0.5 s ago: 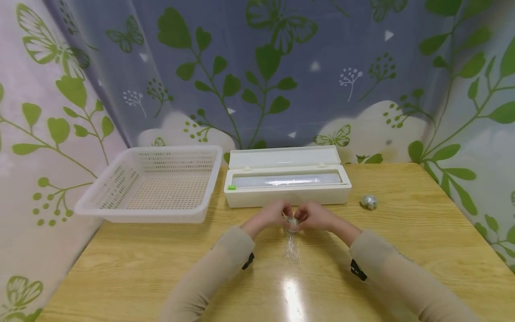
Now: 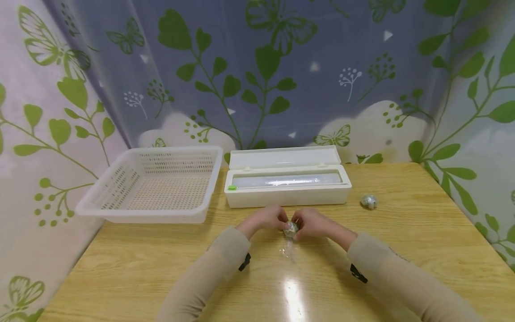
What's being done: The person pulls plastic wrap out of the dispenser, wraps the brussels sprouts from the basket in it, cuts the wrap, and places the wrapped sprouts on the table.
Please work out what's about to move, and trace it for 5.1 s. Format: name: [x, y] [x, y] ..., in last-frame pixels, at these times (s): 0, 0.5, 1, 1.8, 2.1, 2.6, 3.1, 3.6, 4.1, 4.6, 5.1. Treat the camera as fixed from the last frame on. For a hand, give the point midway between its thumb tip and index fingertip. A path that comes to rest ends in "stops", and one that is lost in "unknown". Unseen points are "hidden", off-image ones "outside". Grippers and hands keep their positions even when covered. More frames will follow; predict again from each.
brussels sprout in plastic wrap: [291, 230] [286, 218] [287, 228] [289, 238] [287, 241] [286, 242] [291, 234] stops
left hand: [288, 221] [281, 216] [282, 222] [285, 237] [283, 239] [285, 237] [286, 229] stops
right hand: [292, 227] [287, 216] [289, 217] [289, 234] [290, 238] [290, 238] [289, 231] stops

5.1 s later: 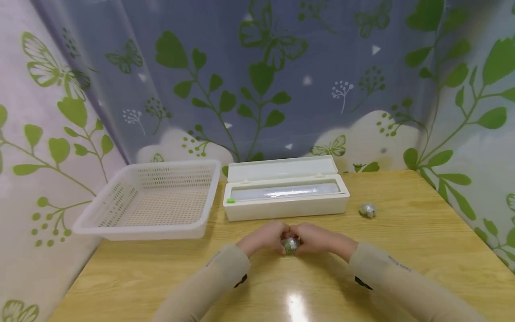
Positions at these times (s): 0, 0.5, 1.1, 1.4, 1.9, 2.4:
brussels sprout in plastic wrap: [291, 244] [291, 242] [290, 244] [291, 243] [337, 223] [366, 220]
left hand: [285, 242] [285, 243] [285, 243] [286, 241] [271, 229] [261, 230]
right hand: [293, 242] [291, 241] [291, 241] [292, 238] [334, 221] [361, 218]

